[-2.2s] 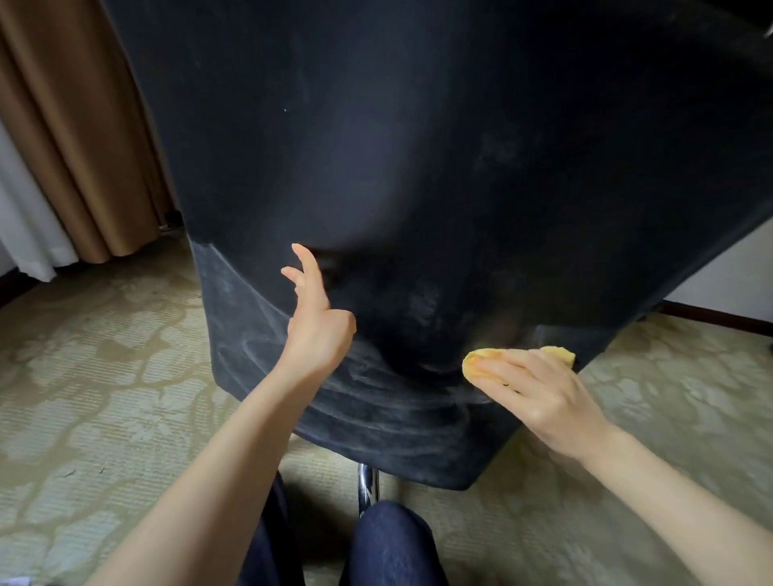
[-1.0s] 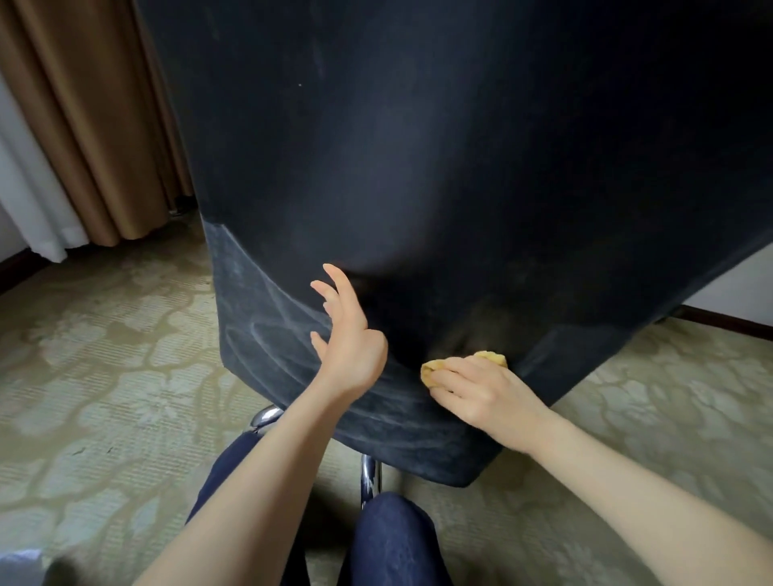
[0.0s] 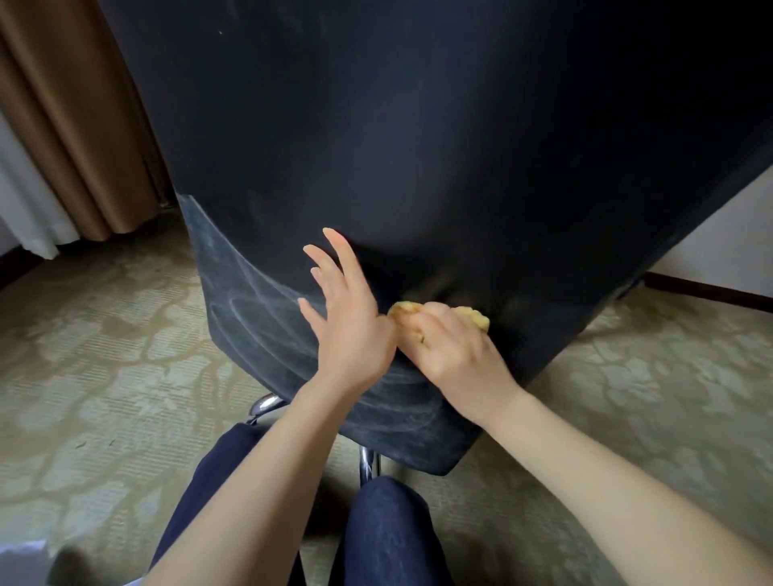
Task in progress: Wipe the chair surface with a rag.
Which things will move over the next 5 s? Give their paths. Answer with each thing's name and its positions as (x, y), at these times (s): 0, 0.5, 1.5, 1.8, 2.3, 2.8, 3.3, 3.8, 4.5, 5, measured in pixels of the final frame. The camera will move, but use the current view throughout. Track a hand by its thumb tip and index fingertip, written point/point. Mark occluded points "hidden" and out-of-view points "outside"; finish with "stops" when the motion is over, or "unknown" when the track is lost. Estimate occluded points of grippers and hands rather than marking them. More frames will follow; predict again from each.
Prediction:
yellow rag: (435, 318) (535, 346) (485, 382) (549, 353) (543, 180) (420, 362) (441, 334) (344, 304) (435, 351) (278, 233)
left hand: (363, 329)/(325, 227) (339, 318)/(312, 221) (360, 329)/(336, 229) (355, 331)/(336, 228) (344, 329)/(339, 229) (334, 329)/(332, 229) (308, 342)/(340, 252) (250, 325)/(268, 260) (281, 373)/(309, 293) (236, 335)/(254, 274)
right hand: (412, 323)/(405, 321) (521, 355)/(498, 345) (466, 391)/(452, 387) (525, 359)/(507, 348) (522, 183)/(492, 183) (401, 370)/(397, 373) (418, 336)/(409, 345) (329, 306)/(333, 331) (412, 363)/(416, 372) (263, 229)/(253, 243)

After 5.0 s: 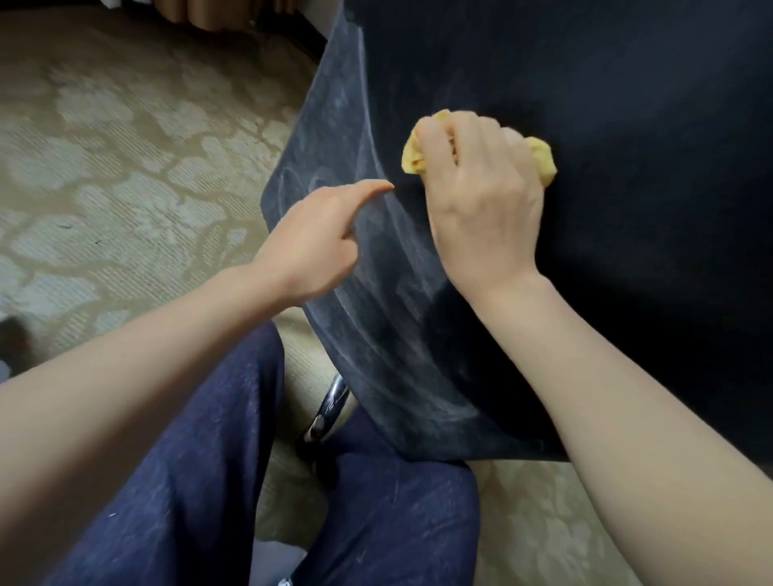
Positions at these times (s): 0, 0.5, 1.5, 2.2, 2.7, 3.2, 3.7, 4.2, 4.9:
yellow rag: (473, 151) (427, 329) (467, 163) (500, 345) (539, 79) (386, 174) (471, 313) (483, 106) (425, 313)
left hand: (331, 233)/(383, 176) (348, 239)/(418, 149) (325, 214)/(374, 128) (332, 229)/(378, 137) (307, 186)/(313, 95) (295, 150)/(324, 93) (308, 198)/(338, 122) (290, 216)/(324, 144) (290, 211)/(325, 144)
right hand: (463, 136)/(430, 144) (417, 340)/(407, 358) (452, 171)/(422, 202) (491, 351)/(472, 363) (553, 82)/(487, 96) (370, 183)/(350, 199) (460, 327)/(443, 336) (486, 85)/(434, 109) (415, 329)/(400, 335)

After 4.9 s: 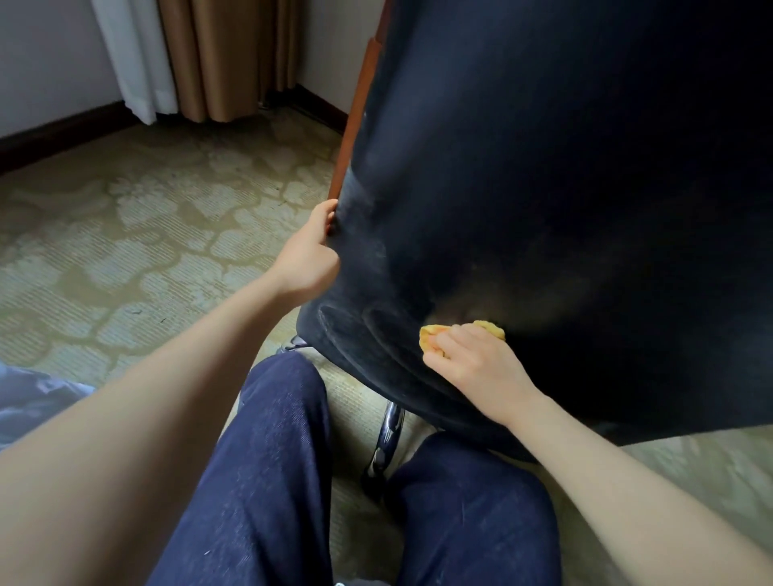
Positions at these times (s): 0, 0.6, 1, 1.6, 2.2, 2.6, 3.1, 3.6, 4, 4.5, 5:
yellow rag: (459, 335) (507, 172) (367, 183) (408, 290) (468, 106) (368, 143) (378, 286) (533, 298) (446, 181) (346, 256) (422, 332)
left hand: (323, 268)/(342, 204) (330, 268)/(354, 213) (292, 258)/(344, 219) (310, 269)/(351, 210) (311, 275)/(346, 221) (294, 271)/(339, 220) (293, 285)/(311, 217) (339, 282)/(350, 200) (296, 247)/(332, 178) (273, 224)/(332, 162) (322, 252)/(335, 164)
right hand: (453, 351)/(440, 360) (500, 169)/(469, 167) (346, 179)/(330, 188) (399, 299)/(389, 316) (464, 102)/(425, 86) (359, 139)/(335, 152) (372, 308)/(368, 316) (519, 309)/(499, 310) (446, 178)/(417, 200) (331, 286)/(324, 298) (431, 374)/(419, 370)

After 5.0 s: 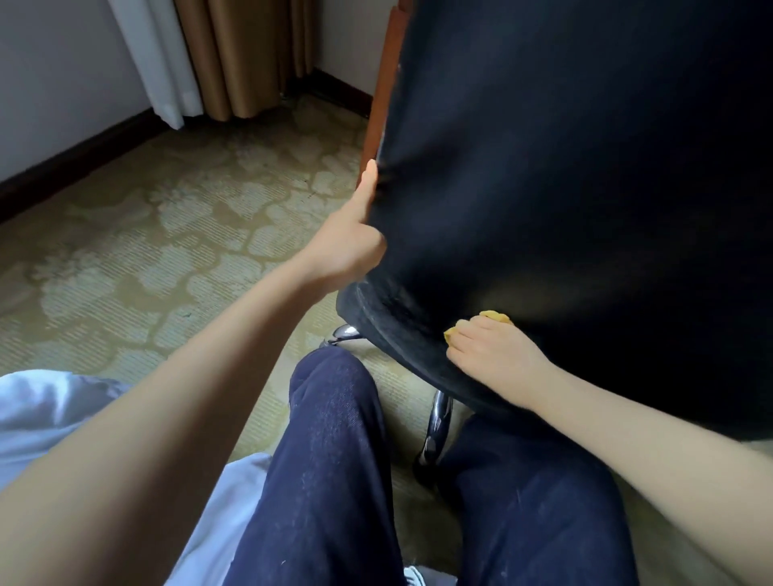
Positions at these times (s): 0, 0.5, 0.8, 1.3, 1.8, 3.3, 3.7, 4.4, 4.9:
yellow rag: (477, 325) (635, 335) (607, 425) (544, 446) (552, 444) (590, 378) (534, 270) (602, 399) (636, 299)
left hand: (371, 250)/(377, 153) (527, 376)/(544, 330) (636, 432)/(635, 429) (602, 451)/(586, 427) (547, 444)/(541, 406) (435, 289)/(405, 209) (421, 290)/(403, 218) (468, 313)/(440, 245) (491, 335)/(449, 263)
right hand: (489, 368)/(477, 365) (625, 345)/(611, 323) (587, 418)/(587, 373) (585, 401)/(512, 405) (569, 434)/(526, 403) (598, 380)/(572, 372) (544, 276)/(511, 264) (621, 394)/(582, 387) (645, 295)/(603, 284)

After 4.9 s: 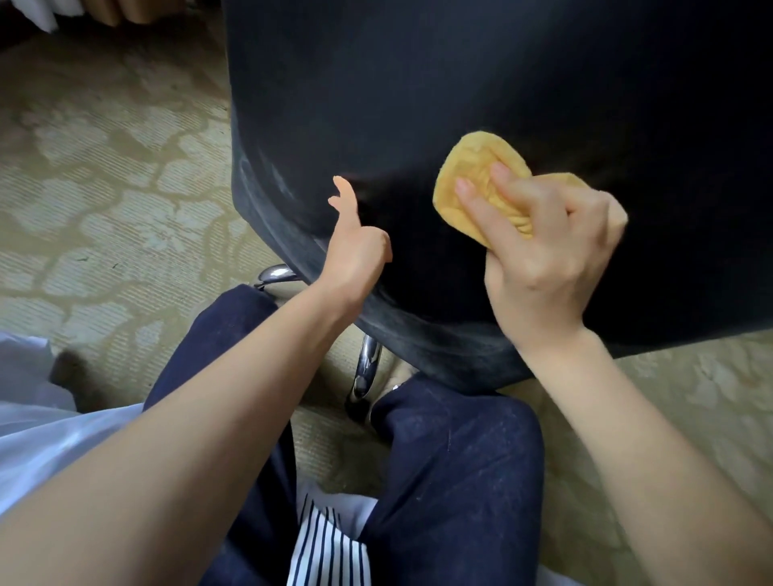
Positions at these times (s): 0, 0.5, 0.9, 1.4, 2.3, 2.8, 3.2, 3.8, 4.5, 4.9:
yellow rag: (498, 193) (441, 341) (515, 317) (492, 283) (588, 333) (505, 345) (444, 356) (504, 230) (363, 314) (449, 364)
left hand: (379, 253)/(337, 176) (354, 239)/(317, 156) (355, 241)/(328, 168) (380, 271)/(366, 183) (388, 278)/(370, 186) (392, 280)/(370, 187) (388, 285)/(372, 190) (337, 274)/(368, 187) (313, 275)/(357, 189) (320, 281)/(361, 190)
right hand: (505, 188)/(467, 179) (439, 351)/(421, 331) (530, 312)/(498, 299) (510, 283)/(473, 269) (589, 330)/(566, 316) (510, 342)/(484, 332) (443, 372)/(438, 375) (534, 219)/(493, 217) (372, 338)/(349, 320) (465, 389)/(446, 374)

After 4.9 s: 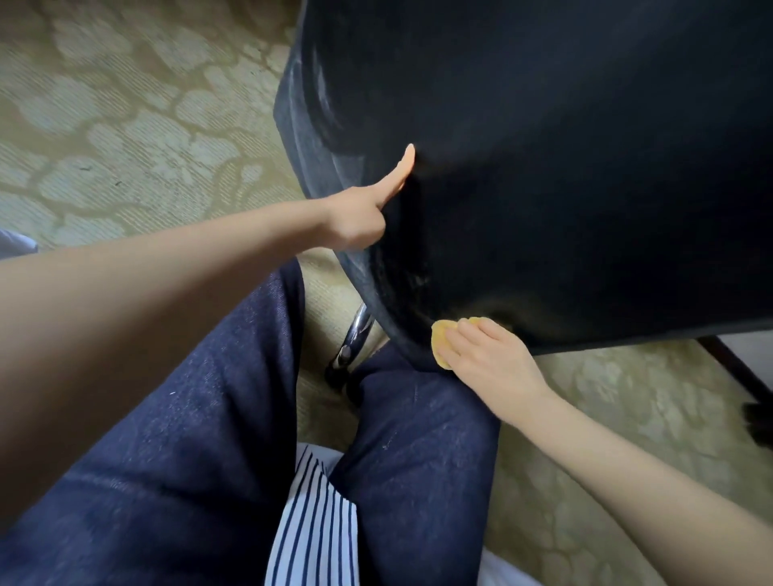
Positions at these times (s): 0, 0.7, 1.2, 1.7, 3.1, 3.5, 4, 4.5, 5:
yellow rag: (454, 340) (392, 279) (451, 357) (558, 273) (402, 311) (476, 284) (332, 15) (265, 81) (319, 205)
left hand: (354, 230)/(412, 149) (376, 222)/(407, 137) (380, 224)/(405, 142) (380, 207)/(411, 139) (338, 143)/(345, 69) (368, 152)/(371, 82) (249, 109)/(276, 60) (226, 105)/(234, 53) (268, 105)/(286, 40)
right hand: (465, 365)/(450, 348) (401, 294)/(388, 283) (457, 385)/(454, 382) (592, 278)/(553, 258) (408, 326)/(402, 326) (498, 285)/(475, 281) (357, 13)/(343, 7) (264, 95)/(262, 92) (319, 222)/(314, 222)

